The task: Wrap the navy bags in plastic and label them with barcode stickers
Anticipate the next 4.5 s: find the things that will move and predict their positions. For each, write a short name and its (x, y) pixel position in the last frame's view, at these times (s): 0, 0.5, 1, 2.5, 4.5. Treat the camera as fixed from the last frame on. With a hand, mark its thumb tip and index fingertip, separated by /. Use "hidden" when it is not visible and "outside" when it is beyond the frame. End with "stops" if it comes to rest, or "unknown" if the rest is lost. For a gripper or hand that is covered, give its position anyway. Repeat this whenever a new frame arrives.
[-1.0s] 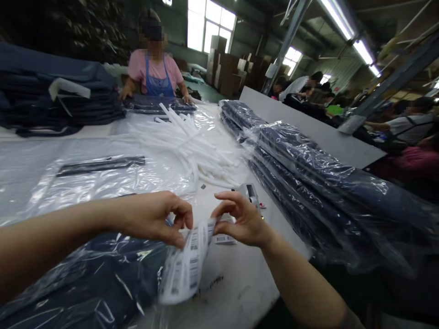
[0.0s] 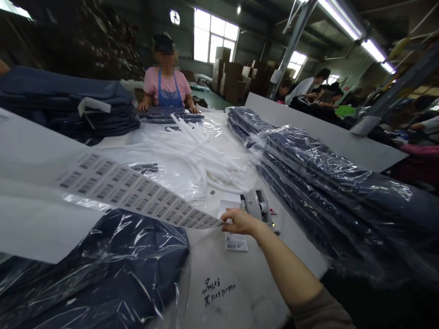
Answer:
long barcode sticker strip: (127, 189) (54, 230) (78, 254) (58, 270) (116, 267)
right hand: (223, 232)/(220, 229) (207, 223)/(201, 223) (181, 223)/(182, 221) (175, 239)/(178, 240) (106, 263)/(105, 248)

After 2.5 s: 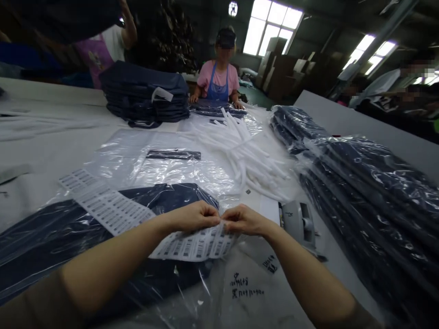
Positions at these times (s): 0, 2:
long barcode sticker strip: (134, 219) (153, 230)
left hand: (221, 222)/(213, 227) (84, 177)/(79, 173)
right hand: (222, 227)/(222, 229) (171, 228)/(167, 215)

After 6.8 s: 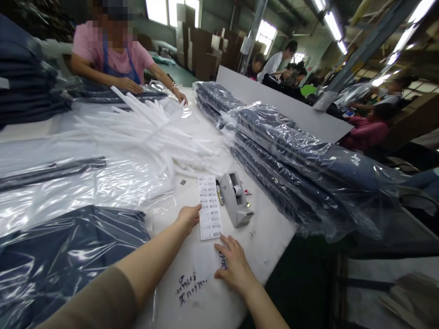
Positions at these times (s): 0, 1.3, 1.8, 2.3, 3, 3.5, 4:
navy bag in clear plastic sleeve: (62, 260) (62, 260) (62, 260) (62, 260) (62, 260) (30, 303) outside
short barcode sticker sheet: (209, 207) (197, 186) (201, 212) (208, 214) stops
left hand: (202, 202)/(202, 207) (191, 187)/(194, 183) (198, 214)/(199, 214) (204, 220)/(200, 219) outside unknown

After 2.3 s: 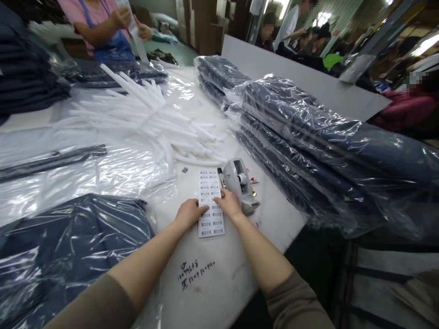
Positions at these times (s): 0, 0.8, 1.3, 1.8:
navy bag in clear plastic sleeve: (65, 251) (65, 251) outside outside
left hand: (205, 209)/(201, 209) outside unknown
right hand: (215, 199)/(213, 192) (173, 284)/(185, 241) unknown

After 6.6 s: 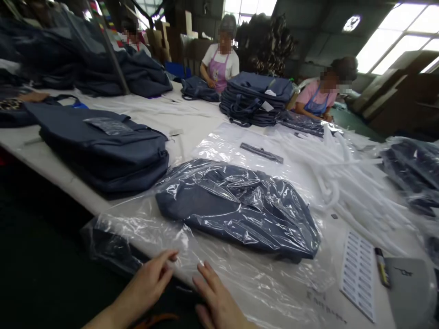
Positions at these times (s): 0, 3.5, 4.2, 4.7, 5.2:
navy bag in clear plastic sleeve: (237, 208) (237, 208) (237, 208) (224, 198) (227, 200)
white foam tube: hidden hidden outside (191, 310) (164, 308)

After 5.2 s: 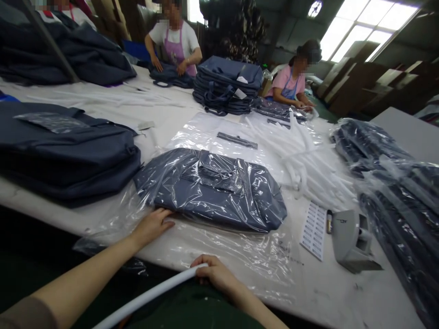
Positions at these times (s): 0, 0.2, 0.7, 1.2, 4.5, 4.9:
white foam tube: (151, 294) (150, 291) (155, 287) (154, 228) hidden hidden
left hand: (174, 222)/(177, 217) (174, 218)/(176, 215) (175, 215)/(174, 219) (178, 255)/(183, 239) (159, 271)/(171, 251) (191, 224)/(198, 226)
right hand: (198, 276)/(193, 269) (197, 273)/(192, 267) (196, 272)/(190, 262) (256, 234)/(256, 231) (245, 238)/(245, 220) (245, 236)/(244, 220)

